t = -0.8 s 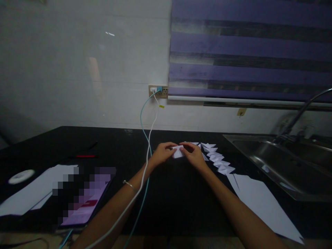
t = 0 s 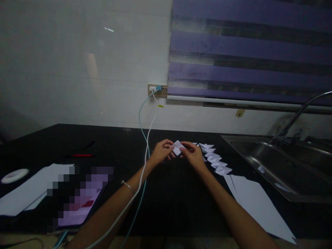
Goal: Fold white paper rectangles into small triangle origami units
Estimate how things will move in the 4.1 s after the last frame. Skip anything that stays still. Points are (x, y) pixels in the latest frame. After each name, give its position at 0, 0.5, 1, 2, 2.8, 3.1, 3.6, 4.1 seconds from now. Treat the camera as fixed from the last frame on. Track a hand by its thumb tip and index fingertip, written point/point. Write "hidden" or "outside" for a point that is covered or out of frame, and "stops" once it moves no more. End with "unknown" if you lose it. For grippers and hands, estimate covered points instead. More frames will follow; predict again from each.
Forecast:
left hand: (176, 147)/(174, 146) (175, 146)/(174, 145) (173, 147)/(175, 144) (176, 147)/(179, 153) (178, 149)/(180, 159) (178, 150)/(181, 156) (178, 149)/(180, 160) (175, 147)/(175, 151)
right hand: (182, 148)/(180, 144) (181, 149)/(181, 146) (183, 148)/(182, 145) (183, 149)/(179, 147) (179, 151)/(179, 148) (180, 151)/(185, 145) (179, 149)/(179, 151) (182, 147)/(181, 147)

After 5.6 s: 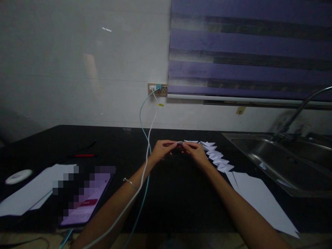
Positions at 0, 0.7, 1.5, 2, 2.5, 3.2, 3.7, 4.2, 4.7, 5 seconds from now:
left hand: (177, 145)/(178, 143) (178, 144)/(178, 143) (177, 143)/(178, 146) (177, 143)/(176, 145) (178, 145)/(179, 142) (179, 146)/(179, 141) (179, 146)/(175, 157) (175, 143)/(171, 159) (175, 142)/(175, 157) (178, 146)/(177, 157)
right hand: (184, 145)/(180, 144) (184, 146)/(183, 141) (185, 145)/(183, 144) (184, 145)/(183, 145) (182, 148)/(182, 147) (181, 149)/(183, 146) (181, 149)/(183, 147) (180, 150)/(181, 154) (181, 148)/(179, 146) (181, 149)/(179, 144)

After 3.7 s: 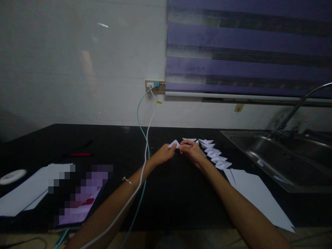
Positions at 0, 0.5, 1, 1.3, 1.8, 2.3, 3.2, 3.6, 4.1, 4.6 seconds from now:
left hand: (177, 144)/(173, 155) (173, 141)/(169, 157) (173, 140)/(173, 155) (176, 144)/(176, 155) (178, 145)/(180, 151) (171, 140)/(177, 151) (180, 151)/(177, 154) (179, 147)/(177, 145) (177, 148)/(179, 147) (180, 147)/(178, 144)
right hand: (179, 147)/(181, 145) (178, 148)/(179, 152) (179, 146)/(177, 144) (179, 147)/(178, 141) (179, 145)/(179, 140) (179, 145)/(179, 142) (177, 147)/(179, 147) stops

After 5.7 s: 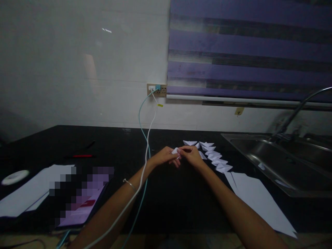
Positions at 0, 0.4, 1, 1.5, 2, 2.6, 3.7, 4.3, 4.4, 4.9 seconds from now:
small folded white origami boat: (176, 152) (178, 154) (179, 144) (177, 146) (177, 144) (173, 144) (176, 148) (178, 150) stops
left hand: (181, 155)/(181, 160) (179, 149)/(178, 155) (174, 141)/(178, 141) (180, 146)/(177, 143) (180, 147)/(179, 150) (177, 142)/(173, 152) (174, 142)/(175, 156) (175, 145)/(170, 154) (175, 145)/(171, 154) (178, 150)/(174, 160)
right hand: (178, 151)/(177, 151) (179, 149)/(178, 151) (186, 142)/(186, 142) (184, 143)/(184, 144) (184, 143)/(183, 144) (182, 145)/(181, 145) (177, 152)/(176, 155) (176, 153)/(175, 150) (178, 151)/(176, 146) (178, 155)/(178, 154)

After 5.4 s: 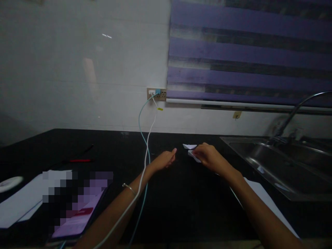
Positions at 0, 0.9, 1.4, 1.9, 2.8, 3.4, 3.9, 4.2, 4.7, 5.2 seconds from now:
small folded white origami boat: (193, 151) (200, 151) (197, 151) stops
white paper rectangle: (267, 203) (267, 203) (267, 203) (267, 203) (267, 203) (267, 203) (267, 203) (267, 203) (271, 213) (269, 210)
left hand: (175, 149)/(173, 162) (178, 152)/(173, 162) (179, 154)/(173, 163) stops
right hand: (196, 155)/(193, 157) (203, 152)/(198, 152) (201, 151)/(196, 151) (199, 153)/(196, 154) (199, 157)/(195, 158) (204, 165)/(200, 167) (210, 164)/(209, 164) (235, 188)/(244, 193) (239, 188)/(245, 195) (252, 185)/(254, 190)

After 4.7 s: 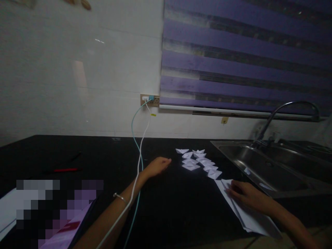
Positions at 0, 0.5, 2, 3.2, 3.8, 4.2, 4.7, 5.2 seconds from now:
white paper rectangle: (252, 209) (252, 207) (167, 168) (166, 158) stops
right hand: (228, 190)/(234, 196) (239, 185)/(241, 191) (169, 153)/(167, 153) (172, 152)/(172, 157) (172, 154)/(172, 157) (173, 152)/(172, 156) (174, 151)/(175, 158) (174, 152)/(173, 156)

